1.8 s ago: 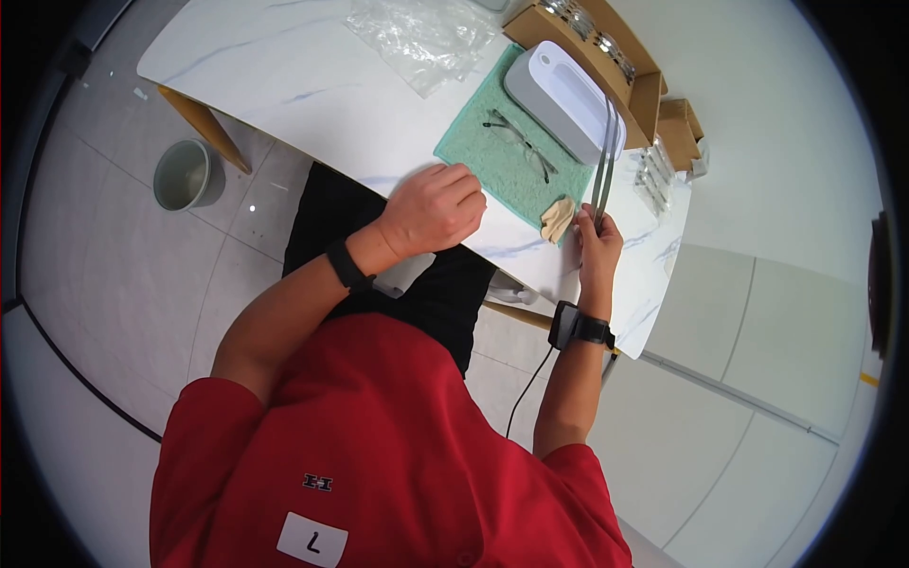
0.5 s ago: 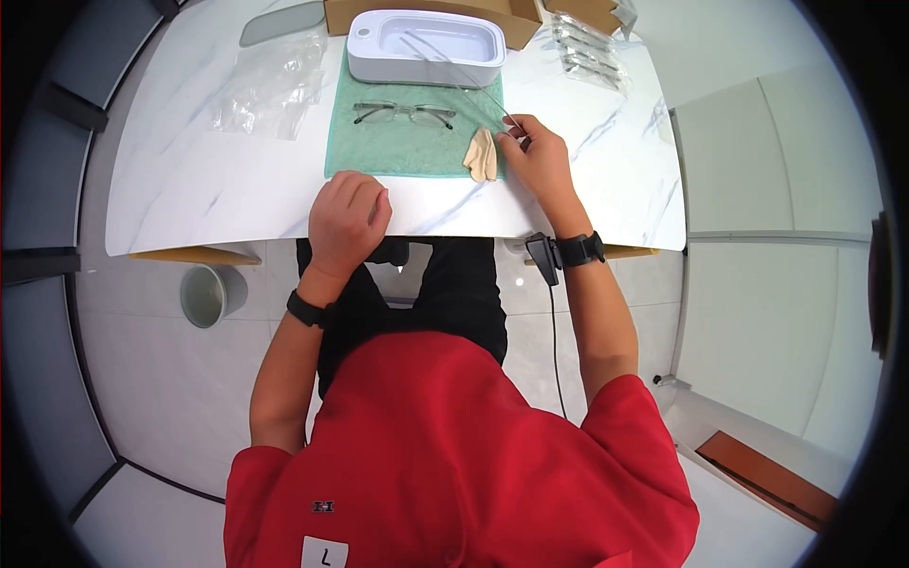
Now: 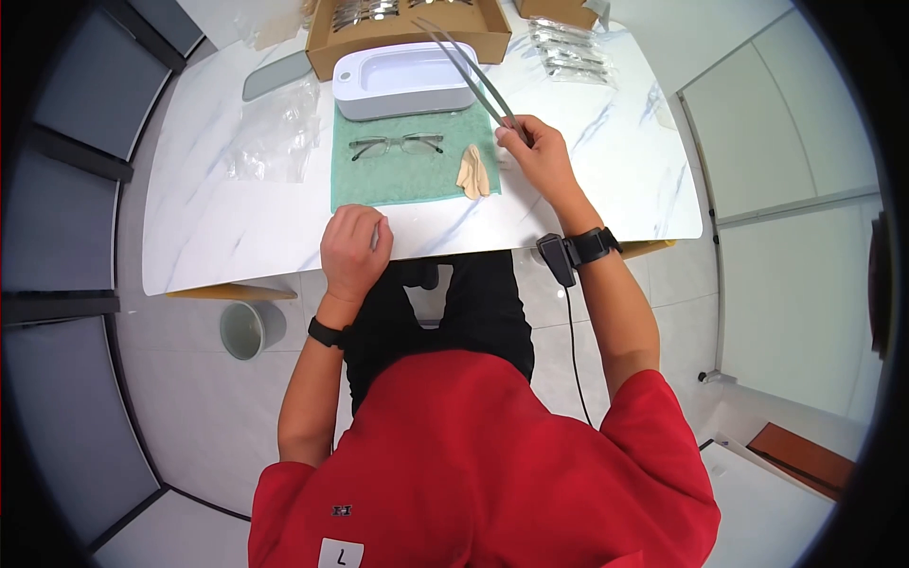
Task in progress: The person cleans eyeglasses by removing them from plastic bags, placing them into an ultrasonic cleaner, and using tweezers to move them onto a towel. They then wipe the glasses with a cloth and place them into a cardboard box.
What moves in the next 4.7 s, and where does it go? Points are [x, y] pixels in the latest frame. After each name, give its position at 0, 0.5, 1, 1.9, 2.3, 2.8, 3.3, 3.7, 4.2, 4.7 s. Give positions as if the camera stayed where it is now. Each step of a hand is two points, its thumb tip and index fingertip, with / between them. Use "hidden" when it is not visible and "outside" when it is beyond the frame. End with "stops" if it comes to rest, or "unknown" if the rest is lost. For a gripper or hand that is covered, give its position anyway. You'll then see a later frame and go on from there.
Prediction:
long metal tweezers: [473, 78] [491, 88] [532, 84] hidden hidden [543, 111] [532, 89] [522, 79] [509, 83] [524, 102]
left hand: [381, 220]/[379, 219] [382, 220]/[380, 220] [381, 217]/[380, 219] [395, 273]/[395, 271] [403, 296]/[378, 253] [374, 276]/[340, 242] [378, 302]/[340, 255] [357, 296]/[320, 261] [364, 319]/[319, 265] [366, 309]/[324, 259]
right hand: [499, 134]/[500, 129] [513, 138]/[510, 133] [532, 138]/[527, 129] [539, 135]/[532, 131] [538, 137]/[531, 140] [534, 138]/[530, 129] [531, 138]/[529, 129] [530, 139]/[527, 132] [523, 143]/[524, 134] [546, 166]/[548, 156]

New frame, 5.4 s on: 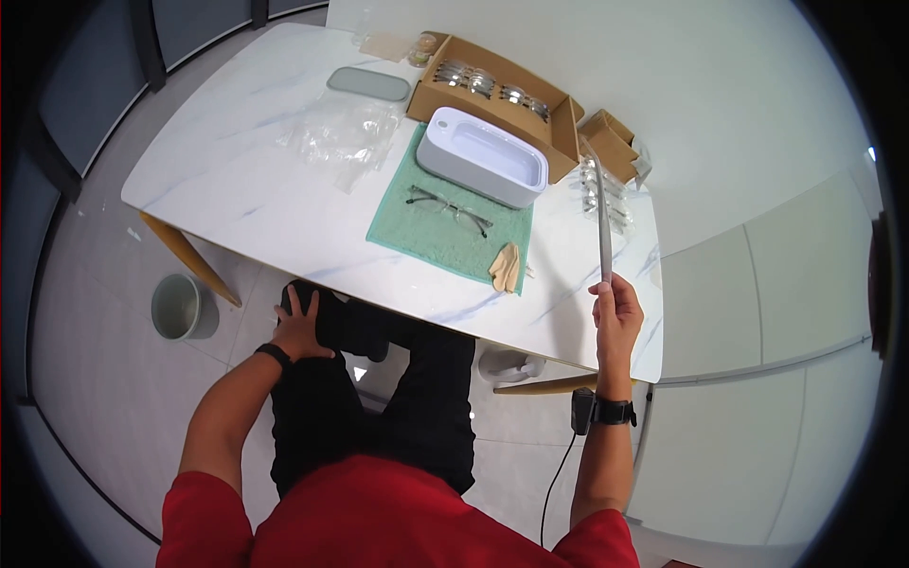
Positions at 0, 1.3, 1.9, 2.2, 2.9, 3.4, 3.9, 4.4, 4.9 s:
long metal tweezers: [604, 220] [533, 90] [525, 98] [521, 103] [521, 103] [525, 103] [515, 94] stops
right hand: [603, 284]/[602, 273] [566, 110]/[571, 106] [564, 114]/[566, 110] [559, 116]/[561, 111] [558, 117]/[562, 119] [559, 121]/[562, 120] [545, 111]/[549, 111] [554, 118]/[561, 118] [556, 117]/[562, 117]

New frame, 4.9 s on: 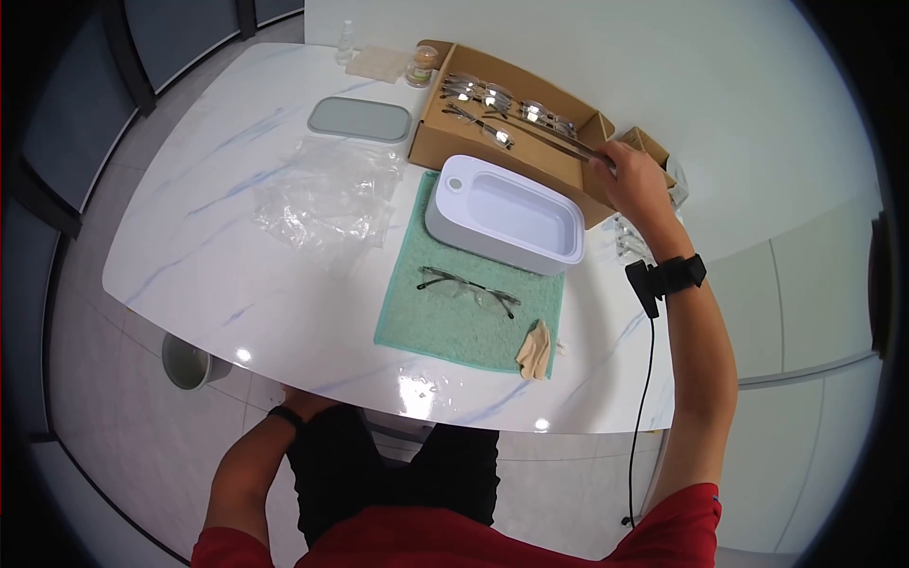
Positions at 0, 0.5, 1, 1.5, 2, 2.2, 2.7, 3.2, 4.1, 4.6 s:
long metal tweezers: [548, 135] [545, 127] [540, 142] [535, 147] [536, 142] [536, 134] [548, 134] [543, 129] [526, 117] [544, 142]
right hand: [596, 160]/[602, 158] [586, 155]/[593, 153] [584, 165]/[585, 163] [575, 167]/[579, 181] [581, 165]/[586, 157] [584, 159]/[589, 150] [593, 160]/[599, 160] [586, 153]/[592, 153] [571, 141]/[576, 139] [583, 164]/[591, 163]

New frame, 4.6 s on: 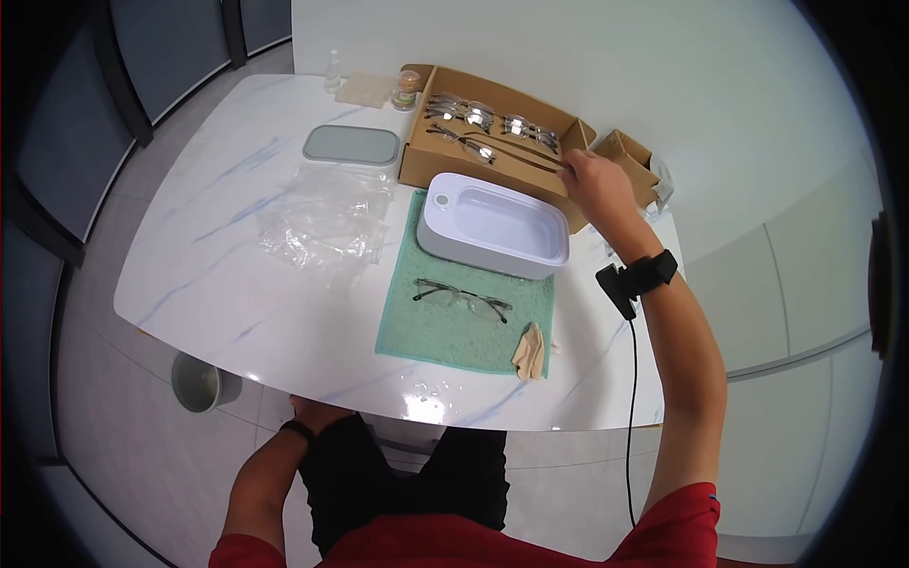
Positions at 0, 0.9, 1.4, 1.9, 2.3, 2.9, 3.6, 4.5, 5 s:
long metal tweezers: [523, 153] [564, 143] [601, 186] [618, 229] [629, 262] [591, 266] [592, 254] [585, 266] [590, 263]
thin-framed eyeglasses: [462, 142] [504, 105] [524, 120] [541, 167] [552, 202] [507, 235] [505, 226] stops
left hand: [355, 406]/[339, 372] [351, 416]/[325, 377] [345, 417]/[314, 374] [341, 418]/[309, 370] [338, 418]/[305, 367] [337, 419]/[305, 370] [345, 417]/[320, 377] [349, 404]/[337, 377] [346, 405]/[332, 377]
right hand: [561, 171]/[569, 169] [609, 189]/[602, 199] [645, 249]/[634, 256] unknown

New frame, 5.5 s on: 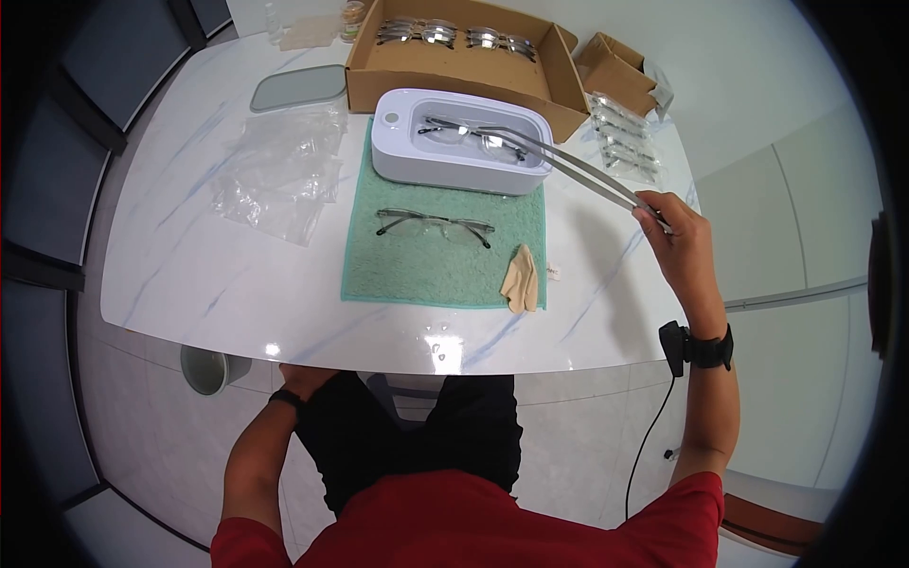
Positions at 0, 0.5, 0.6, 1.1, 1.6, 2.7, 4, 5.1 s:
long metal tweezers: [579, 169] [649, 145] [669, 140] [603, 198] [601, 209] [598, 213] [596, 209] [595, 218]
left hand: [344, 357]/[329, 331] [344, 357]/[330, 332] [345, 358]/[330, 332] [342, 370]/[316, 333] [347, 377]/[311, 332] [398, 396]/[391, 337] [312, 225]/[293, 204] [282, 235]/[280, 232]
right hand: [639, 211]/[643, 198] [672, 216]/[673, 197] [676, 225]/[681, 203] [622, 268]/[628, 239] [620, 268]/[625, 247] [618, 271]/[627, 252] [616, 272]/[621, 255] [478, 242]/[483, 224]

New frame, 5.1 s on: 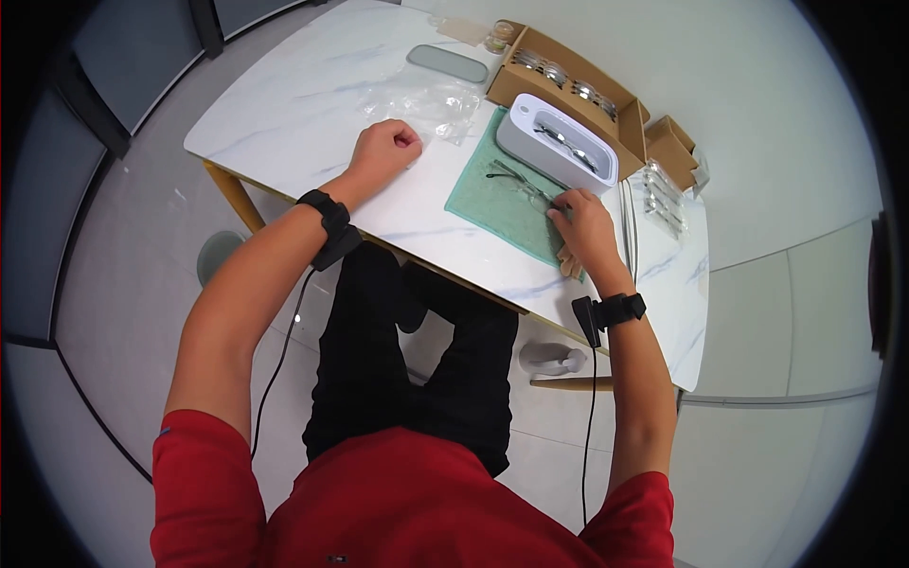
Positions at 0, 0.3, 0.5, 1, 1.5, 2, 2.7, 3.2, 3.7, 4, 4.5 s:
thin-framed eyeglasses: [521, 185] [499, 160] [472, 151] [453, 176] [443, 183] [455, 172] [509, 156] [554, 214] [609, 246] [667, 248] [661, 233]
clear plastic bag: hidden hidden hidden [422, 154] [418, 159] [416, 144] [511, 162] [564, 225] [618, 258] [669, 251] [664, 235]
left hand: [417, 147]/[413, 145] [422, 146]/[418, 143] [422, 146]/[422, 144] [422, 144]/[422, 141] [422, 148]/[422, 145] [437, 166]/[439, 162] [543, 248]/[553, 243] [578, 199]/[575, 210] [643, 249]/[638, 249] [579, 277]/[587, 269] [525, 260]/[529, 257]
right hand: [553, 214]/[560, 203] [533, 196]/[540, 193] [500, 191]/[511, 187] [470, 214]/[480, 211] [462, 224]/[473, 218] [456, 188]/[469, 181] [532, 225]/[533, 206] [588, 254]/[580, 242] [640, 282]/[637, 267] [694, 260]/[686, 258] [687, 246]/[684, 248]

